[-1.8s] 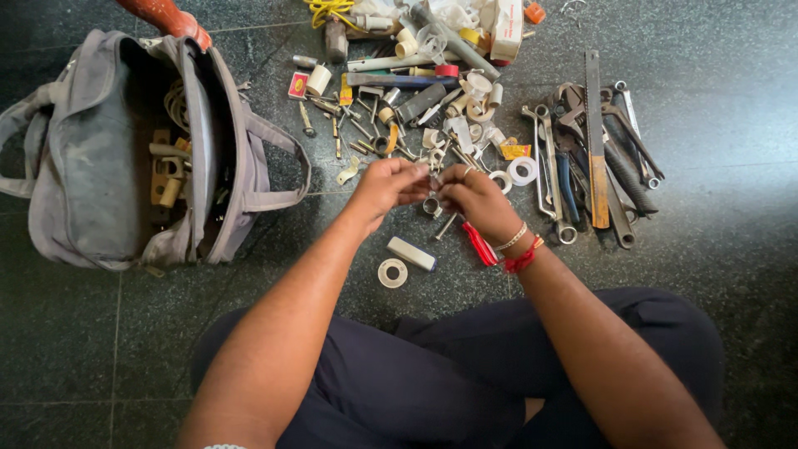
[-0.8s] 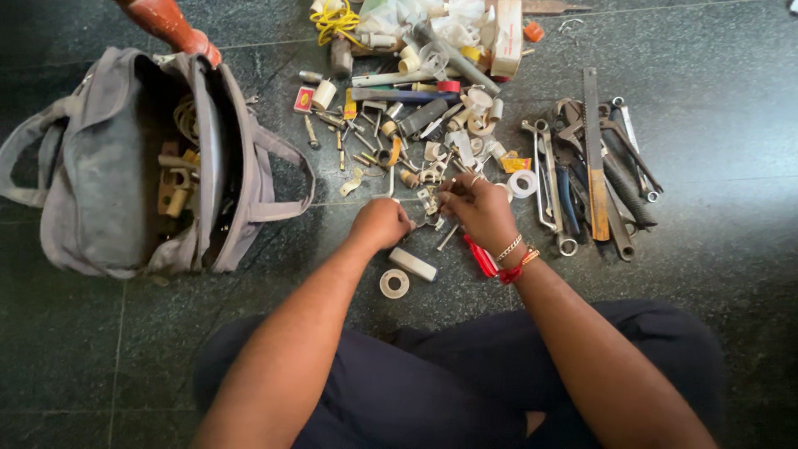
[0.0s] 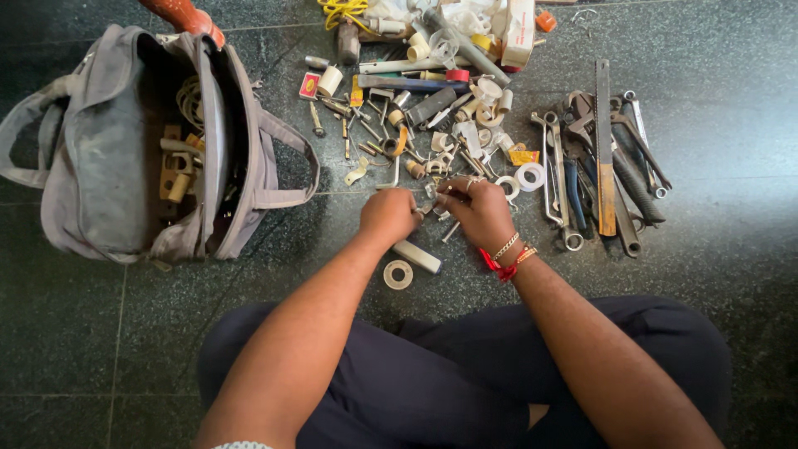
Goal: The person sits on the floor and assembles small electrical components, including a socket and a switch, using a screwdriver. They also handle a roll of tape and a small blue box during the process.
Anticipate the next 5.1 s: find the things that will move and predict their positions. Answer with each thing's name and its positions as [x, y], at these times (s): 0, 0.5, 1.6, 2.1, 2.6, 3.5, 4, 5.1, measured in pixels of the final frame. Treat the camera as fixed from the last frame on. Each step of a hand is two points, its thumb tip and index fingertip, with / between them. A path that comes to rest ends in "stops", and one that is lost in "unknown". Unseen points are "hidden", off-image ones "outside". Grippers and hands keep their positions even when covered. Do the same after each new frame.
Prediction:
right hand: [442, 199]/[440, 190] [441, 198]/[442, 190] [459, 198]/[458, 190] [456, 198]/[457, 190] [452, 198]/[452, 194] [441, 207]/[446, 208] stops

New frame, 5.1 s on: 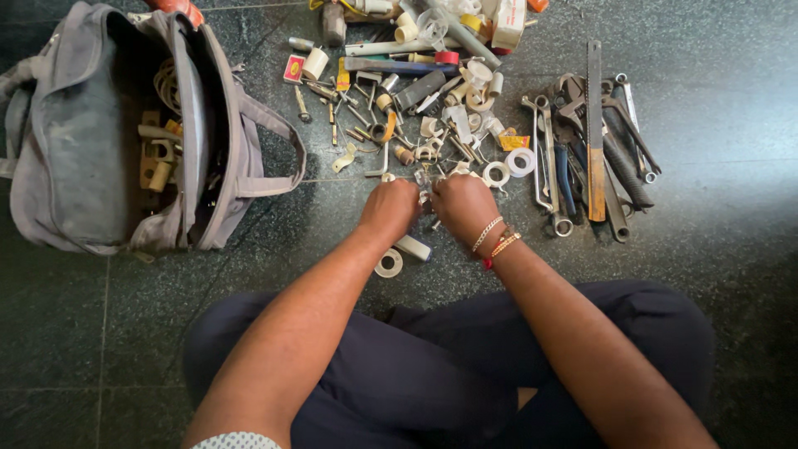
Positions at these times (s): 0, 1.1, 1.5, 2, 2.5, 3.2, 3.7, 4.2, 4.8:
small metal bracket assembly: [424, 197] [423, 195] [417, 194] [419, 191] [419, 192] [420, 192] [419, 192] [411, 195] [409, 216]
left hand: [416, 206]/[412, 204] [409, 195]/[408, 198] [410, 196]/[403, 194] [413, 193]/[405, 194] [414, 195]/[403, 197] [402, 199]/[406, 199] [406, 198]/[404, 197] [414, 205]/[401, 202] [407, 225]/[393, 214]

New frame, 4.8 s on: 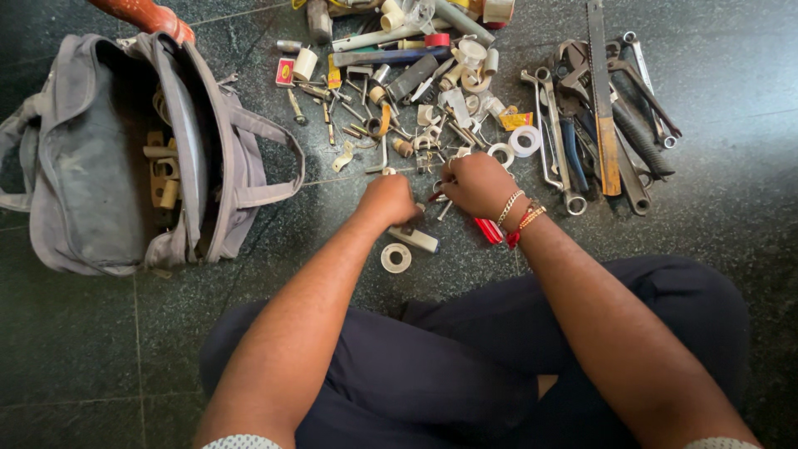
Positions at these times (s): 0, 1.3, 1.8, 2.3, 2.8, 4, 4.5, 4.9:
small metal bracket assembly: [419, 206] [432, 152] [433, 152] [434, 161] [432, 160] [429, 163] [437, 165] [433, 170]
left hand: [417, 215]/[403, 205] [428, 172]/[433, 157] [423, 153]/[428, 143] [425, 161]/[426, 165] [414, 162]/[410, 168] [415, 150]/[418, 157] [422, 159]/[430, 156] [425, 165]/[431, 157]
right hand: [444, 189]/[447, 185] [444, 156]/[439, 142] [441, 164]/[443, 149] [442, 171]/[441, 152] [458, 148]/[464, 137] [445, 153]/[445, 157] [443, 152]/[448, 157] [439, 156]/[446, 158]

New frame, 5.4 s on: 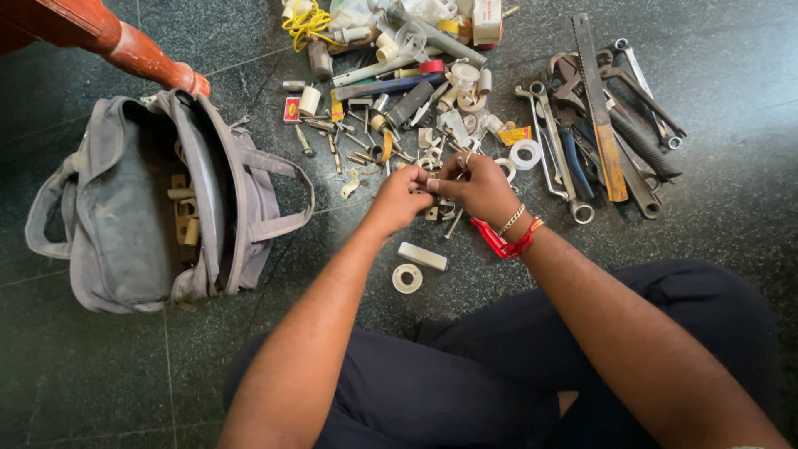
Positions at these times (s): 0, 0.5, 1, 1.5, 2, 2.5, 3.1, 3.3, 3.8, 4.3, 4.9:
small metal bracket assembly: [430, 190] [428, 188] [430, 179] [433, 185] [433, 185] [426, 186] [412, 182] stops
left hand: [432, 199]/[435, 185] [431, 194]/[430, 174] [429, 186]/[428, 166] [421, 181]/[425, 177] [426, 181]/[433, 179] [420, 177]/[429, 175] [403, 168]/[412, 171] stops
right hand: [432, 186]/[444, 184] [440, 178]/[450, 180] [441, 171]/[451, 172] [442, 168]/[453, 171] [439, 169]/[454, 170] [455, 154]/[464, 160] [460, 187]/[471, 182] [467, 187]/[474, 179] [443, 215]/[433, 181] [439, 216]/[441, 194] [433, 215]/[433, 200]

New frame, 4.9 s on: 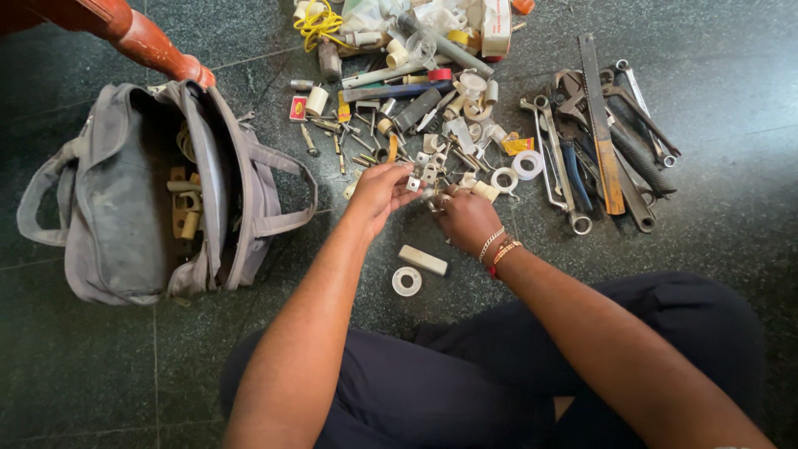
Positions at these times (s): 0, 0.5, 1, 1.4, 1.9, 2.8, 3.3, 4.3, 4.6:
small metal bracket assembly: [418, 180] [416, 178] [425, 179] [430, 187] [433, 189] [426, 173] [431, 170] stops
left hand: [407, 166]/[415, 170] [404, 163]/[413, 168] [410, 164]/[419, 169] [417, 170]/[429, 176] [422, 166]/[434, 178] [428, 179]/[431, 167] [431, 177]/[433, 163] [429, 176]/[422, 169] [430, 176]/[420, 174]
right hand: [436, 215]/[436, 201] [442, 216]/[436, 206] [464, 164]/[465, 155] [447, 183]/[441, 178] [448, 187]/[447, 173] [438, 186]/[443, 183] [445, 178]/[447, 173] stops

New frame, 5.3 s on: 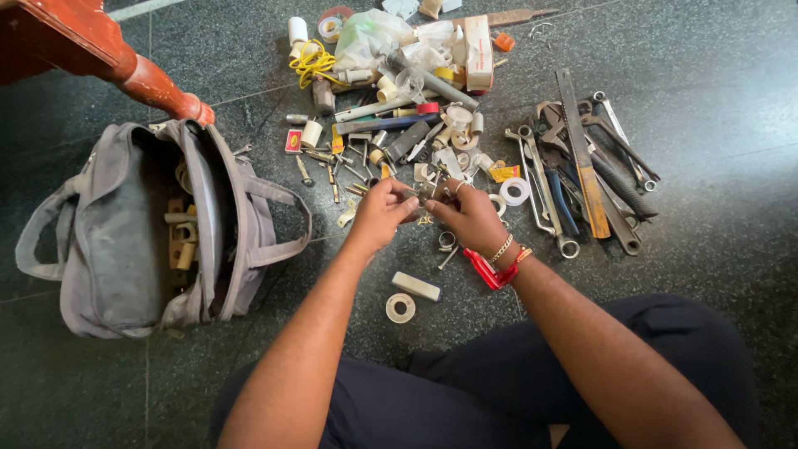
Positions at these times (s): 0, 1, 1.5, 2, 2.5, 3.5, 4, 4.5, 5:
left hand: [413, 202]/[410, 194] [415, 200]/[415, 193] [412, 206]/[420, 195] [411, 200]/[418, 196] [386, 189]/[401, 188] [423, 207]/[422, 198] [426, 218]/[420, 197] [428, 216]/[422, 199] [420, 204]/[416, 196]
right hand: [428, 207]/[436, 206] [432, 203]/[433, 210] [427, 215]/[442, 203] [429, 212]/[435, 197] [434, 202]/[432, 202] [428, 216]/[440, 211] [434, 210]/[434, 187] [437, 201]/[434, 196] [435, 200]/[436, 199]

